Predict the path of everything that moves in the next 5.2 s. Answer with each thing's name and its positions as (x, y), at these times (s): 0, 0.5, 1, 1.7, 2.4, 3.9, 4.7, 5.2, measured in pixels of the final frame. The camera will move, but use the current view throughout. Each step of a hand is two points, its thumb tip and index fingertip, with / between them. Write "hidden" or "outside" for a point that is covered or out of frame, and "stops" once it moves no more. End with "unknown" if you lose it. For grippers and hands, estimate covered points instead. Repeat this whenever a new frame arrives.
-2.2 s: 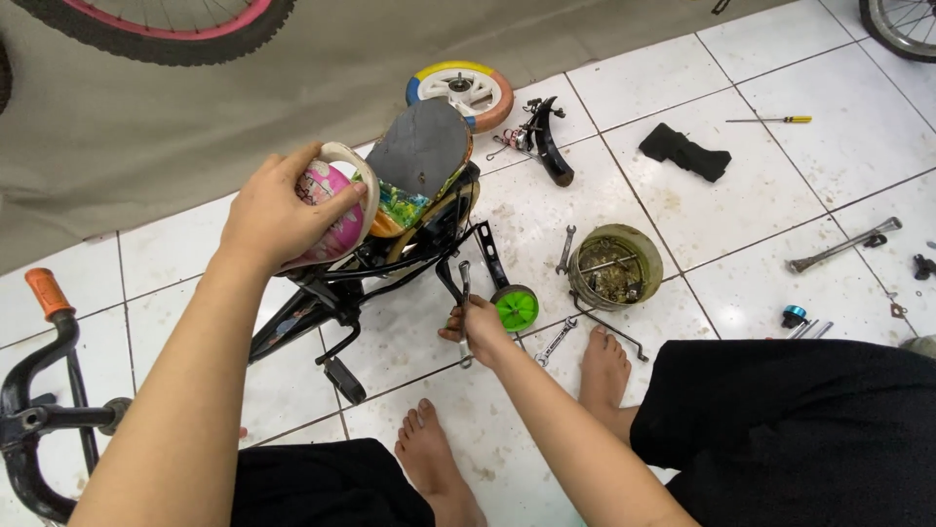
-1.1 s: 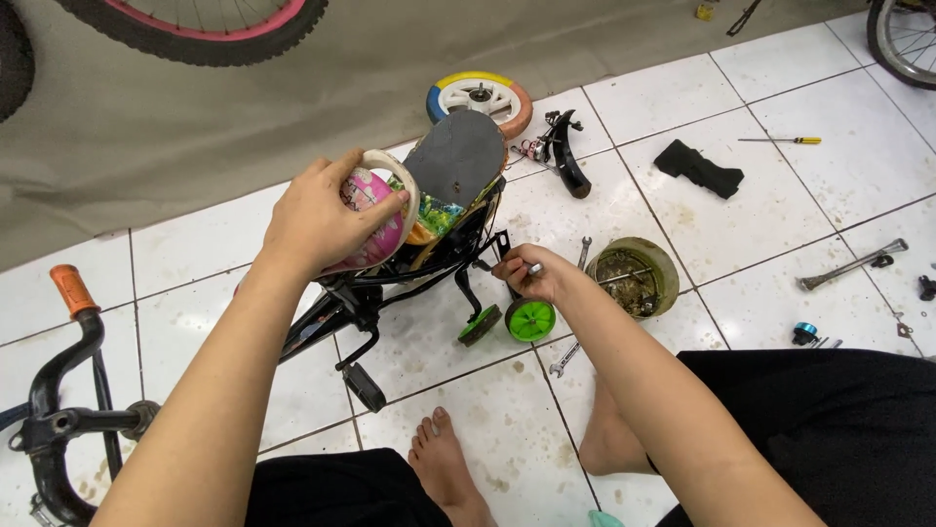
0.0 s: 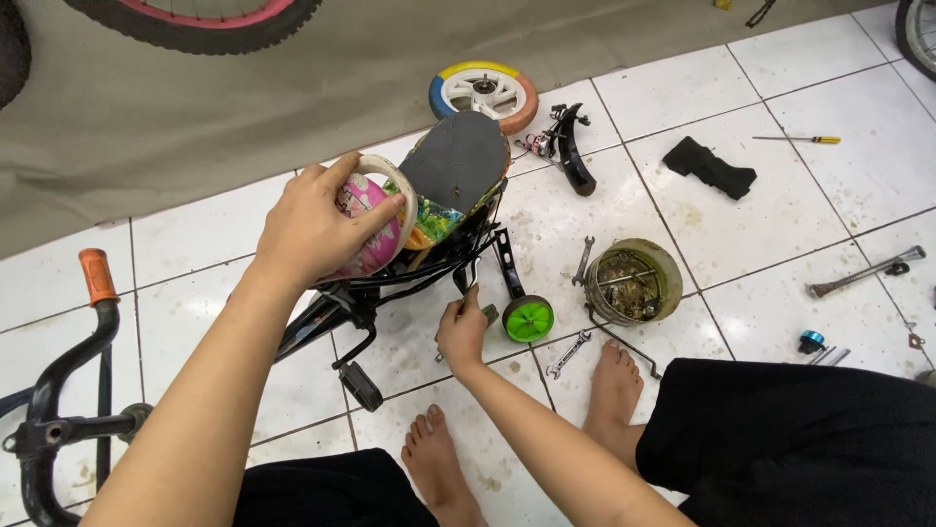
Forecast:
long silver ring wrench: (458, 312) (465, 319) (502, 290) (518, 275) (505, 279) (480, 318) (512, 283) (477, 309)
right hand: (460, 304)/(478, 289) (465, 314)/(482, 295) (499, 284)/(491, 284) (514, 267)/(514, 267) (499, 271)/(501, 272) (484, 308)/(489, 300) (509, 275)/(508, 276) (477, 299)/(484, 294)

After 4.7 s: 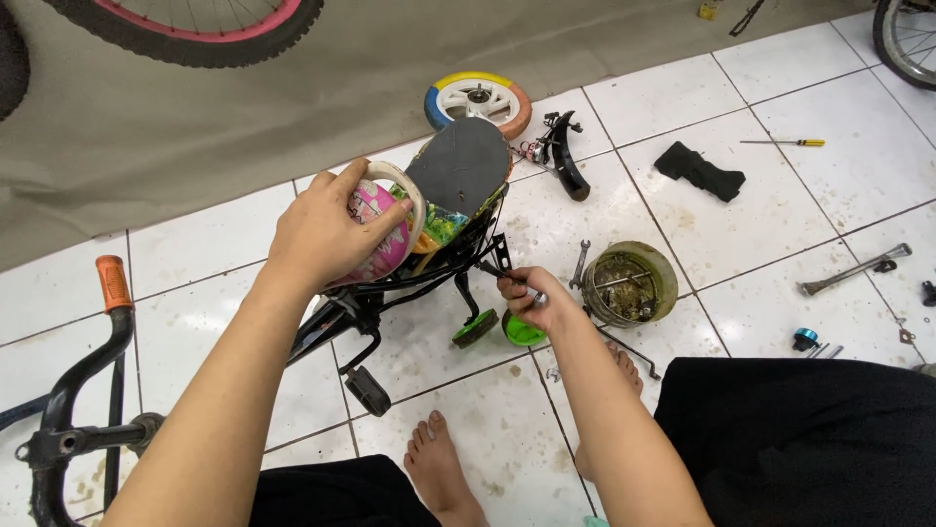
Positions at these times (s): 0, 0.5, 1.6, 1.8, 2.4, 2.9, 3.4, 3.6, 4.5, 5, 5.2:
long silver ring wrench: (512, 283) (477, 309) (503, 297) (510, 286) (506, 283) (476, 312) (499, 317) (497, 302) (494, 275) (472, 310) (484, 309)
left hand: (412, 206)/(365, 170) (412, 211)/(366, 175) (414, 207)/(367, 172) (422, 239)/(368, 166) (366, 275)/(365, 163) (366, 261)/(365, 152) (350, 262)/(345, 150) stops
right hand: (509, 275)/(508, 276) (478, 299)/(484, 294) (503, 287)/(498, 289) (510, 280)/(508, 280) (503, 273)/(505, 274) (475, 304)/(492, 287) (502, 304)/(491, 300) (503, 291)/(490, 285) (492, 269)/(490, 267) (469, 302)/(486, 287) (480, 314)/(496, 289)

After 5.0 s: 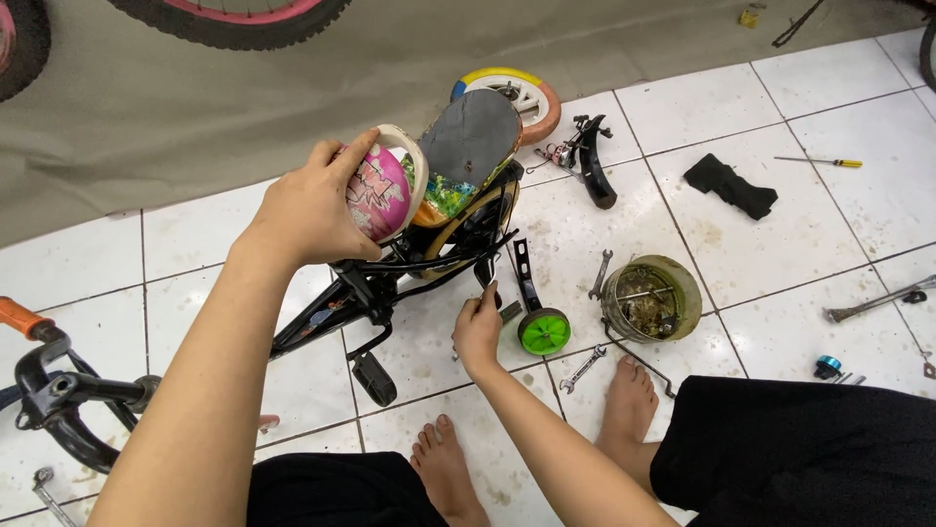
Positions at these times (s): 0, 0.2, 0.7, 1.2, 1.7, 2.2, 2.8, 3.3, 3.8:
long silver ring wrench: (480, 307) (492, 306) (485, 381) (514, 403) stops
right hand: (477, 299)/(495, 285) (487, 312)/(505, 287) (495, 394)/(489, 379) (502, 270)/(498, 273) (496, 258)/(490, 267) (495, 258)/(492, 264) (498, 257)/(492, 263) (493, 267)/(492, 264) (483, 267)/(484, 267)

